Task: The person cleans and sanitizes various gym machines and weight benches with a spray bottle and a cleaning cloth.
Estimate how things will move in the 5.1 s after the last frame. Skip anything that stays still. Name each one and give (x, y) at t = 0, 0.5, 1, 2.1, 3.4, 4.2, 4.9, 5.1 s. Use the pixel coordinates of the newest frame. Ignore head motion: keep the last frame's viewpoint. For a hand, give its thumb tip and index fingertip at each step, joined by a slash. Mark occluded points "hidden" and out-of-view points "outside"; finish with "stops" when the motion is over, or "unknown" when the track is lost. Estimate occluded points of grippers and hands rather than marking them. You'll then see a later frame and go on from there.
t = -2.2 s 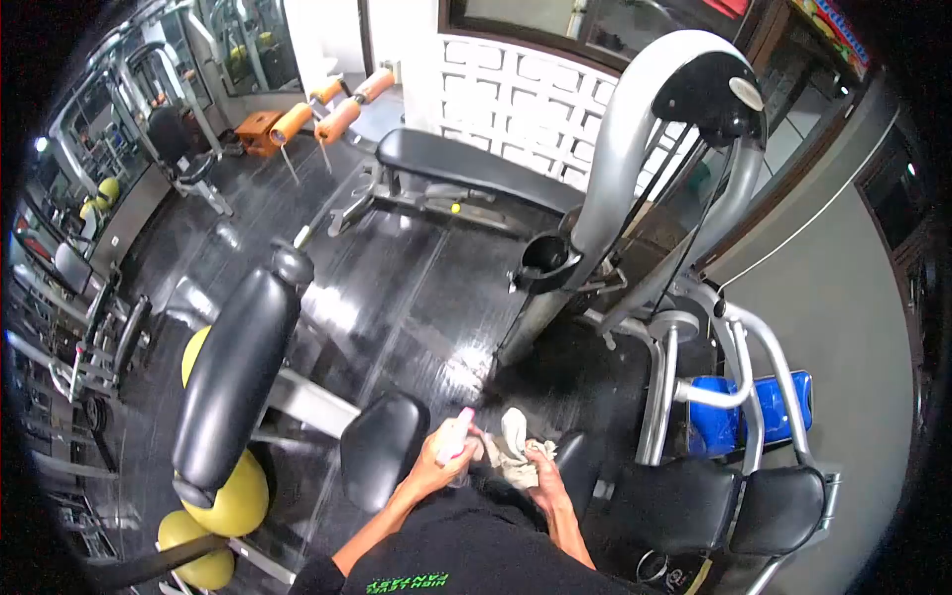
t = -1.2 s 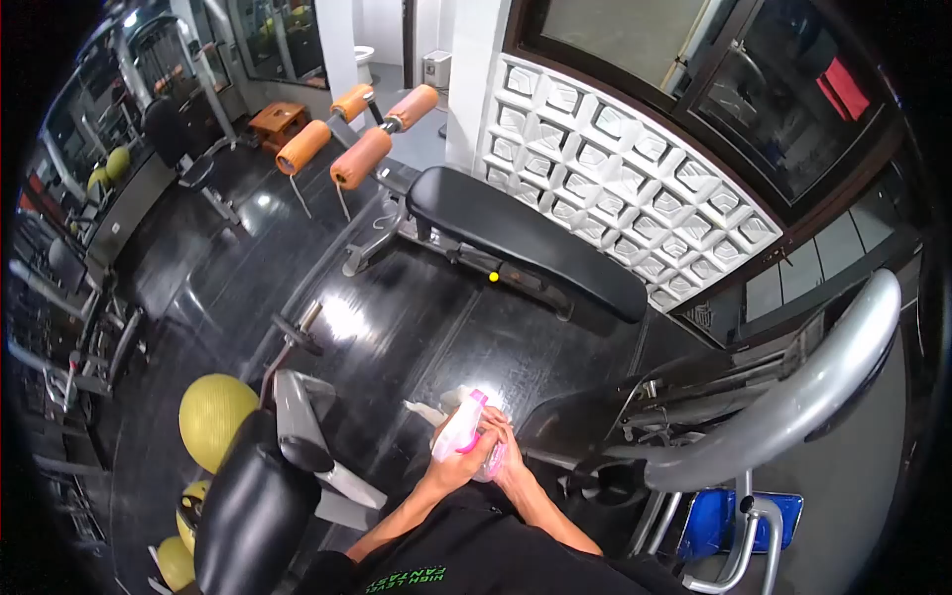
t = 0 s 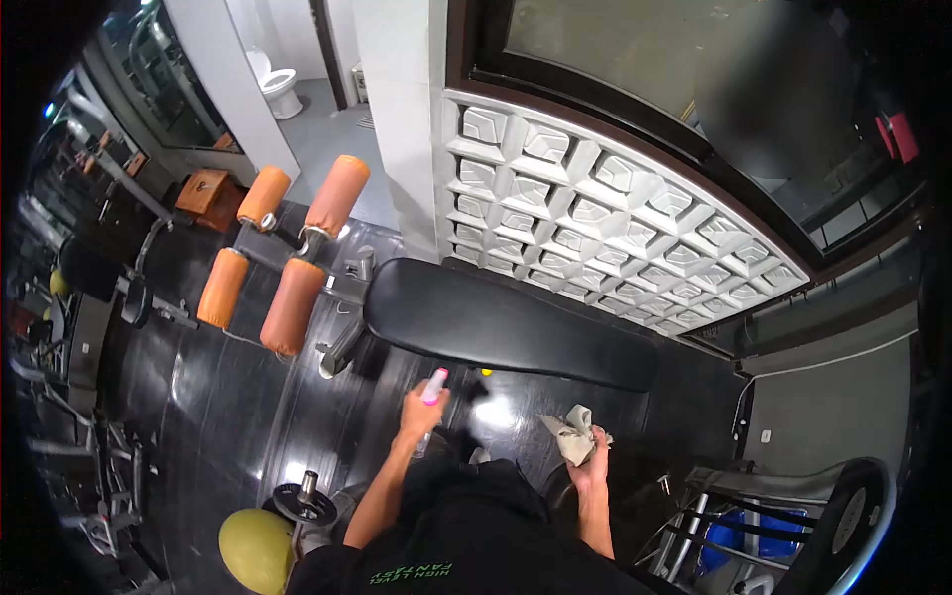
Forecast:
clear spray bottle with pink nozzle: (430, 405) (532, 385) (519, 368) (370, 372) (355, 363) (368, 364) (358, 370) (364, 351)
off-white cleaning cloth: (573, 434) (589, 434) (636, 427) (444, 269) (441, 285) (438, 291) (427, 283) (430, 289)
left hand: (446, 390)/(438, 390) (543, 387)/(537, 377) (536, 358)/(523, 355) (379, 365)/(375, 366) (364, 358)/(359, 356) (377, 358)/(373, 357) (367, 361)/(364, 362) (370, 344)/(366, 342)
right hand: (597, 429)/(584, 422) (615, 433)/(603, 427) (656, 420)/(645, 417) (437, 264)/(451, 255) (442, 324)/(438, 302) (424, 306)/(444, 282) (425, 299)/(424, 282) (430, 293)/(436, 280)

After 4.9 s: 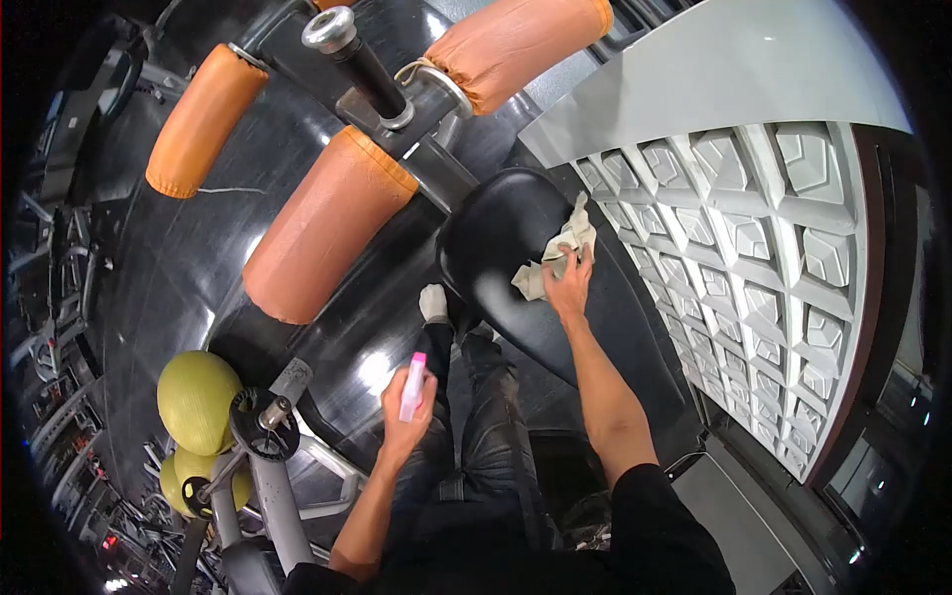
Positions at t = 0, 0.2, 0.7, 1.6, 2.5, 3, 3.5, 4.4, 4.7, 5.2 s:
clear spray bottle with pink nozzle: (414, 390) (437, 370) (412, 361) (408, 358) (445, 355) (540, 329) (540, 295) (597, 311) (580, 312) (560, 314)
off-white cleaning cloth: (562, 250) (558, 252) (550, 224) (516, 202) (502, 201) (510, 195) (510, 194) (527, 207) (518, 202) (507, 204)
left hand: (433, 380)/(427, 378) (452, 361)/(446, 354) (429, 352)/(423, 345) (428, 350)/(421, 344) (474, 341)/(465, 328) (565, 337)/(550, 304) (558, 305)/(543, 285) (612, 335)/(598, 314) (606, 334)/(593, 312) (594, 327)/(575, 310)
right hand: (546, 269)/(560, 245) (554, 259)/(573, 247) (549, 203)/(556, 179) (495, 190)/(489, 174) (467, 211)/(455, 200) (485, 194)/(473, 179) (487, 197)/(473, 186) (523, 192)/(510, 183) (502, 204)/(491, 197) (475, 204)/(459, 195)

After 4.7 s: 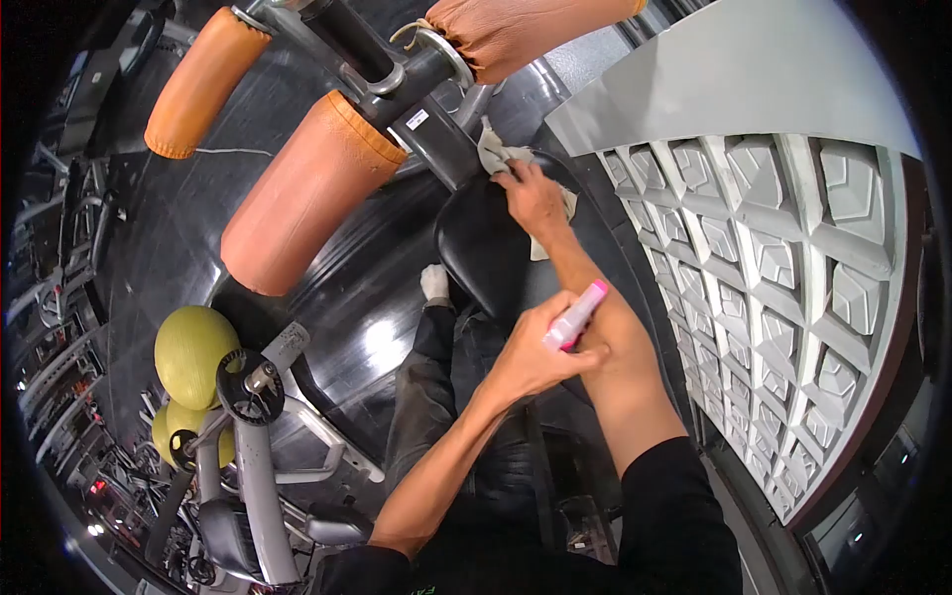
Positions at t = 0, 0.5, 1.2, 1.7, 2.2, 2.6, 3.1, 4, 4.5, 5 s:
clear spray bottle with pink nozzle: (573, 320) (550, 319) (510, 310) (574, 310) (498, 303) (486, 326) (493, 357) (577, 331) (458, 341) (418, 340)
off-white cleaning cloth: (527, 186) (514, 187) (530, 185) (584, 180) (534, 163) (533, 173) (523, 175) (545, 164) (515, 183) (523, 166)
left hand: (598, 349)/(588, 321) (586, 340)/(568, 317) (528, 346)/(516, 317) (584, 329)/(576, 307) (522, 295)/(520, 292) (514, 320)/(512, 321) (516, 354)/(513, 344) (597, 342)/(605, 307) (483, 344)/(489, 313) (444, 345)/(450, 317)
right hand: (509, 187)/(498, 178) (479, 184)/(463, 173) (510, 176)/(498, 158) (564, 189)/(563, 165) (552, 182)/(538, 162) (527, 187)/(513, 170) (507, 202)/(486, 192) (547, 182)/(532, 160) (522, 208)/(507, 195) (515, 165)/(506, 144)

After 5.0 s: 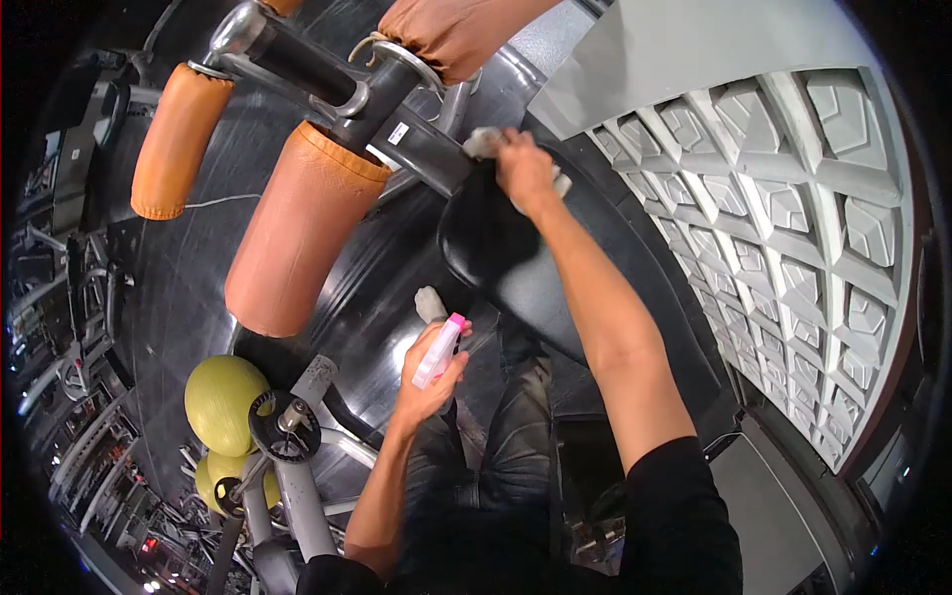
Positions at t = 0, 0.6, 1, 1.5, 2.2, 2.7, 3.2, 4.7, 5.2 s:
clear spray bottle with pink nozzle: (439, 356) (498, 318) (504, 284) (481, 298) (411, 342) (422, 352) (411, 356) (399, 361) (399, 359)
off-white cleaning cloth: (513, 159) (610, 226) (560, 159) (628, 225) (526, 179) (511, 208) (497, 239) (492, 206) (508, 212)
left hand: (465, 356)/(467, 326) (521, 318)/(522, 293) (527, 284)/(530, 264) (507, 298)/(510, 274) (437, 337)/(436, 312) (446, 347)/(445, 322) (435, 349)/(433, 325) (423, 357)/(422, 335) (422, 354)/(421, 332)
right hand: (505, 160)/(491, 140) (619, 207)/(615, 198) (531, 156)/(512, 143) (636, 222)/(638, 209) (544, 209)/(541, 204) (518, 230)/(520, 231) (527, 220)/(520, 230) (488, 220)/(483, 196) (504, 200)/(507, 184)

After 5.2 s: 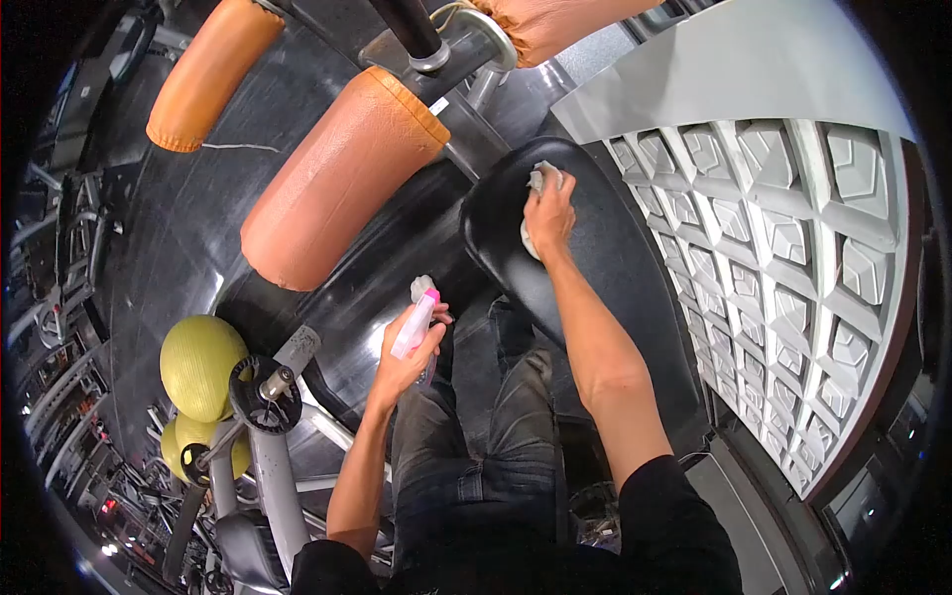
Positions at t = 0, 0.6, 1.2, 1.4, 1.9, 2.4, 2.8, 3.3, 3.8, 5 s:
clear spray bottle with pink nozzle: (416, 330) (418, 324) (416, 323) (415, 326) (420, 325) (428, 328) (436, 334) (425, 339) (437, 334) (556, 370)
off-white cleaning cloth: (537, 201) (515, 217) (493, 207) (504, 181) (561, 190) (551, 178) (555, 153) (506, 254) (564, 278) (536, 316)
left hand: (442, 328)/(443, 305) (444, 321)/(445, 299) (444, 317)/(444, 297) (443, 322)/(443, 302) (444, 322)/(446, 301) (455, 326)/(456, 305) (463, 330)/(464, 310) (451, 339)/(453, 318) (461, 342)/(466, 323) (574, 365)/(574, 348)
right hand: (535, 189)/(540, 174) (506, 211)/(509, 198) (476, 211)/(458, 205) (492, 176)/(482, 162) (571, 196)/(606, 162) (556, 198)/(556, 164) (557, 170)/(561, 139) (518, 262)/(503, 252) (589, 305)/(575, 277) (546, 329)/(540, 314)

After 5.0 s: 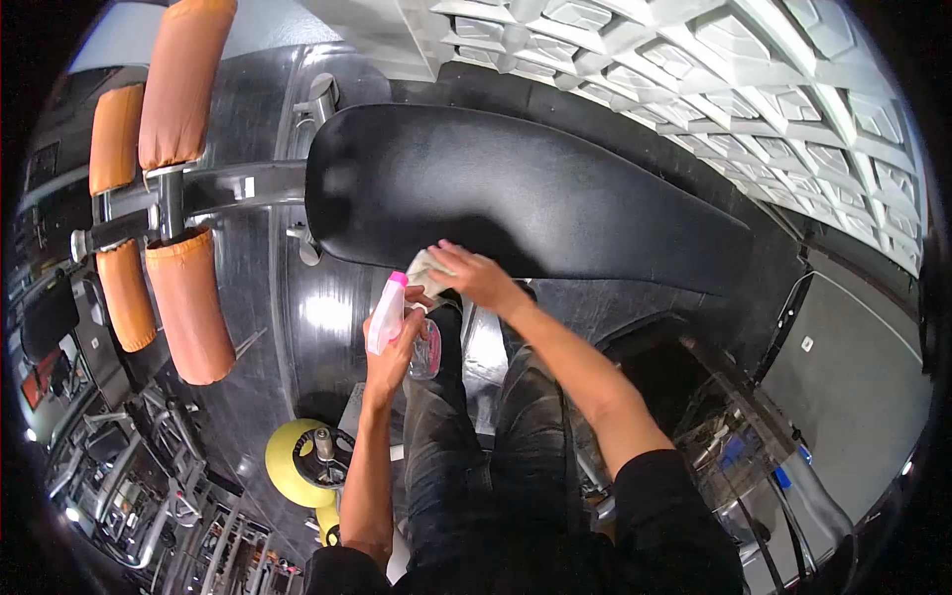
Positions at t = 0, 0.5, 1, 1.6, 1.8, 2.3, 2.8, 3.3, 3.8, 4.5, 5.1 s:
clear spray bottle with pink nozzle: (405, 327) (421, 325) (476, 308) (529, 297) (493, 297) (394, 271) (347, 270) (383, 290) (533, 327) (624, 347) (623, 347)
off-white cleaning cloth: (430, 271) (526, 214) (635, 262) (596, 257) (669, 236) (543, 176) (410, 102) (613, 210) (605, 233) (716, 264) (706, 232)
left hand: (421, 311)/(422, 290) (433, 307)/(432, 286) (489, 295)/(492, 273) (542, 281)/(541, 264) (507, 283)/(510, 264) (411, 262)/(420, 243) (365, 265)/(376, 244) (400, 281)/(413, 262) (547, 326)/(558, 307) (633, 343)/(632, 330) (629, 345)/(630, 333)
right hand: (452, 275)/(433, 267) (525, 249)/(527, 213) (641, 267)/(653, 252) (610, 265)/(614, 245) (654, 239)/(668, 234) (550, 197)/(553, 167) (426, 129)/(415, 101) (619, 229)/(620, 202) (584, 258)/(608, 231) (707, 275)/(718, 266) (701, 251)/(712, 235)

